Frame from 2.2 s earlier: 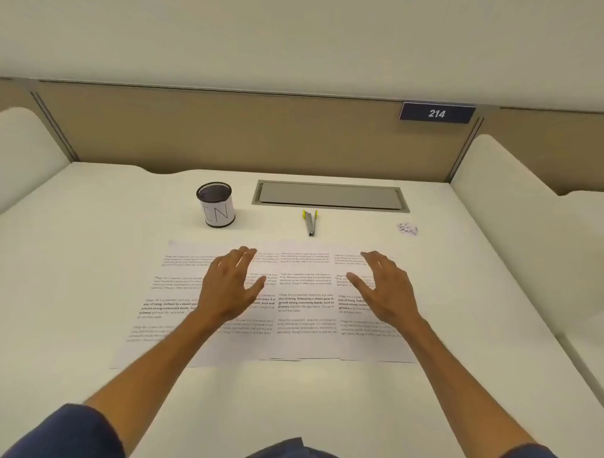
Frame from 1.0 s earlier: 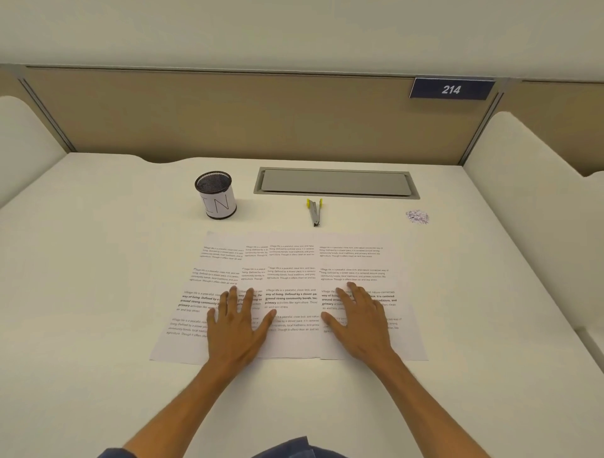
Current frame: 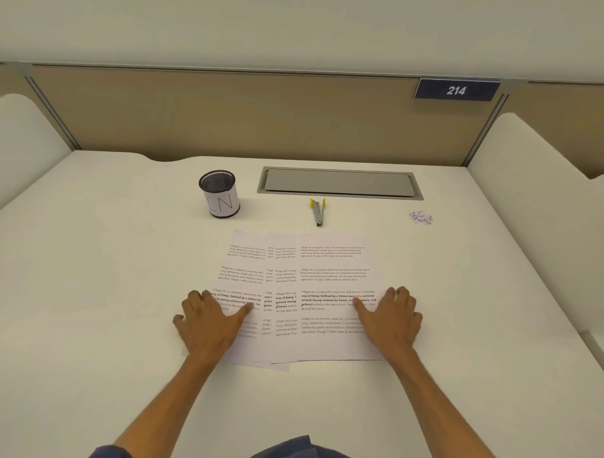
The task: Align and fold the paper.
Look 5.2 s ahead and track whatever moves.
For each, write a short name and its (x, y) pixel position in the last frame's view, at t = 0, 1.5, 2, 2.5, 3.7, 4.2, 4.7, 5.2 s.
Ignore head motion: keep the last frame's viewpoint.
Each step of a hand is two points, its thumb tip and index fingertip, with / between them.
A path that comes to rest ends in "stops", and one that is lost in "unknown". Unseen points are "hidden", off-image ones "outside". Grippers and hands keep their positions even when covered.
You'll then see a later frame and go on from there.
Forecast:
stack of printed paper sheets: (299, 294) (306, 292) (306, 292) (307, 295) (313, 245) (316, 234) (314, 235) (314, 242)
left hand: (248, 303)/(206, 301) (287, 316)/(253, 283) (287, 317)/(268, 288) (287, 316)/(269, 290) (281, 214)/(285, 203) (284, 186)/(290, 181) (290, 203)/(293, 194) (295, 205)/(295, 194)
right hand: (358, 297)/(392, 292) (325, 303)/(348, 298) (326, 289)/(352, 283) (334, 290)/(334, 278) (344, 222)/(343, 215) (349, 188)/(348, 185) (342, 205)/(343, 197) (340, 204)/(341, 198)

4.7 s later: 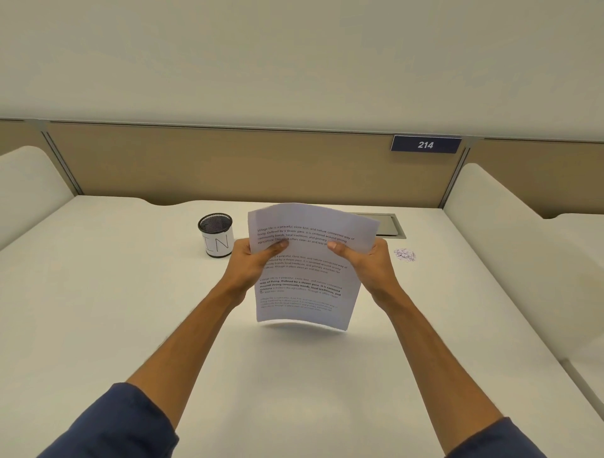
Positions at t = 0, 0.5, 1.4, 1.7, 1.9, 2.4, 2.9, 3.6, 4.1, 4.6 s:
stack of printed paper sheets: (308, 270) (307, 276) (278, 237) (287, 241) (301, 250) (297, 258) (295, 276) (299, 287) (310, 271) (320, 262)
left hand: (285, 241)/(288, 234) (290, 244)/(289, 234) (245, 230)/(238, 223) (242, 231)/(240, 221) (225, 242)/(231, 228) (247, 267)/(248, 263) (246, 274)/(246, 270) (251, 288)/(250, 280) (268, 246)/(268, 257) (273, 223)/(247, 202)
right hand: (331, 243)/(332, 236) (329, 242)/(330, 237) (318, 288)/(321, 277) (326, 278)/(328, 267) (346, 276)/(346, 269) (338, 283)/(340, 277) (343, 280)/(342, 279) (339, 292)/(343, 285) (326, 264)/(331, 236) (339, 251)/(335, 250)

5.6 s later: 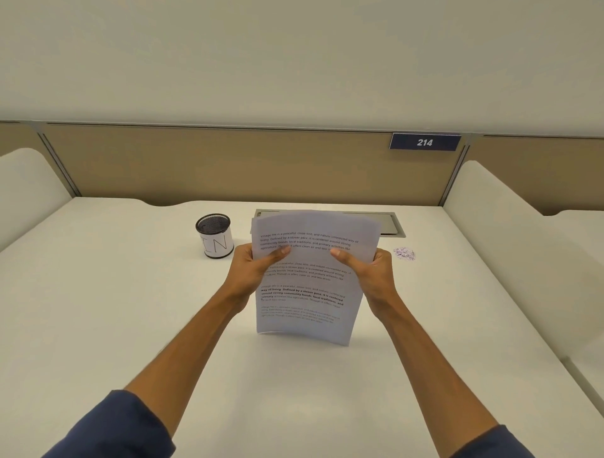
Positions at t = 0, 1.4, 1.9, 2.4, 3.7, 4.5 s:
stack of printed paper sheets: (309, 280) (308, 280) (311, 283) (310, 281) (306, 269) (300, 289)
left hand: (285, 249)/(289, 242) (265, 225)/(280, 232) (258, 225)/(279, 229) (265, 228)/(275, 230) (278, 248)/(284, 244) (276, 262)/(278, 258)
right hand: (334, 251)/(336, 244) (330, 262)/(329, 264) (333, 262)/(330, 263) (334, 260)/(332, 261) (330, 257)/(329, 251) (329, 270)/(326, 270)

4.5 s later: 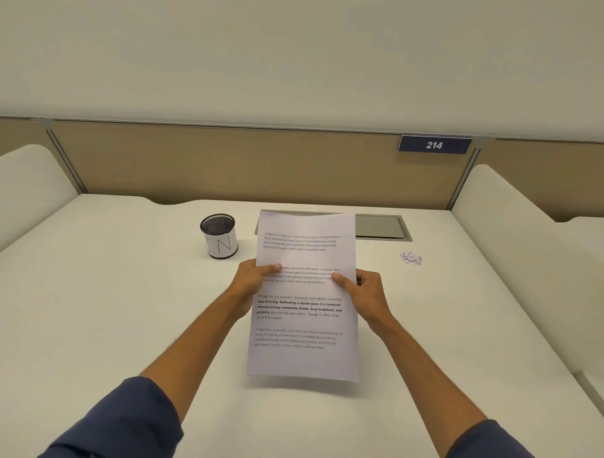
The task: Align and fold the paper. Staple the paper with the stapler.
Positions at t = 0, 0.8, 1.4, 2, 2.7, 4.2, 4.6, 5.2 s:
stack of printed paper sheets: (305, 295) (304, 324) (303, 326) (306, 321) (306, 328) (320, 328) stops
grey and yellow stapler: hidden (313, 248) (312, 245) (323, 233) (340, 245) (321, 243) stops
left hand: (281, 266)/(283, 262) (277, 278)/(283, 280) (278, 278)/(284, 281) (281, 272)/(288, 277) (282, 269)/(291, 277) (304, 262)/(316, 267) stops
right hand: (334, 275)/(331, 276) (345, 271)/(351, 279) (304, 246)/(320, 251) (321, 230)/(323, 233) (346, 224)/(324, 239) (303, 251)/(302, 244) stops

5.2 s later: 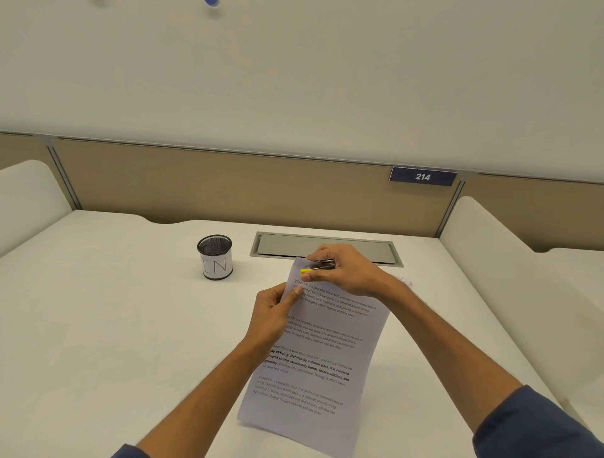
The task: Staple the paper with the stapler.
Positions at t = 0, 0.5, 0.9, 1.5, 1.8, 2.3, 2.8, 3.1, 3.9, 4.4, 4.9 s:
left hand: (300, 286)/(309, 289) (300, 285)/(308, 286) (301, 285)/(309, 286) (302, 286)/(310, 287) (301, 286)/(309, 287) (301, 285)/(309, 286) (302, 286)/(310, 286) (301, 285)/(309, 285) (301, 277)/(310, 279) stops

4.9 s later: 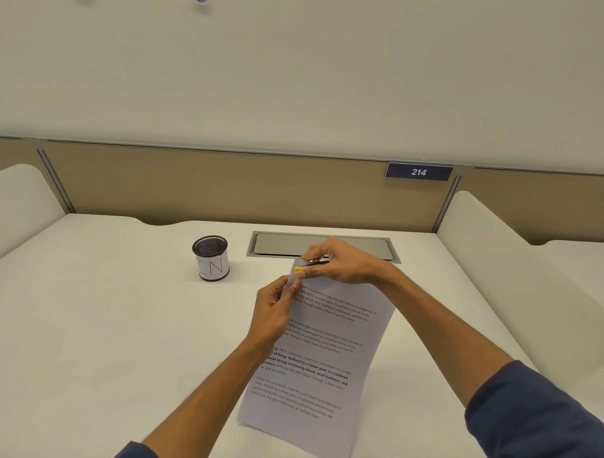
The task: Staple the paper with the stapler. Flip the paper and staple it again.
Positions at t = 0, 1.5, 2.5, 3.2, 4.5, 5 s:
stack of printed paper sheets: (319, 348) (314, 351) (300, 343) (296, 343) (306, 337) (306, 316)
left hand: (299, 279)/(309, 278) (297, 274)/(301, 272) (276, 271)/(279, 272) (276, 278)/(279, 280) (265, 261)/(268, 269) (267, 235)/(270, 235)
right hand: (297, 270)/(295, 274) (300, 261)/(302, 274) (303, 247)/(319, 258) (297, 262)/(317, 262) (337, 279)/(329, 286) (346, 265)/(339, 278)

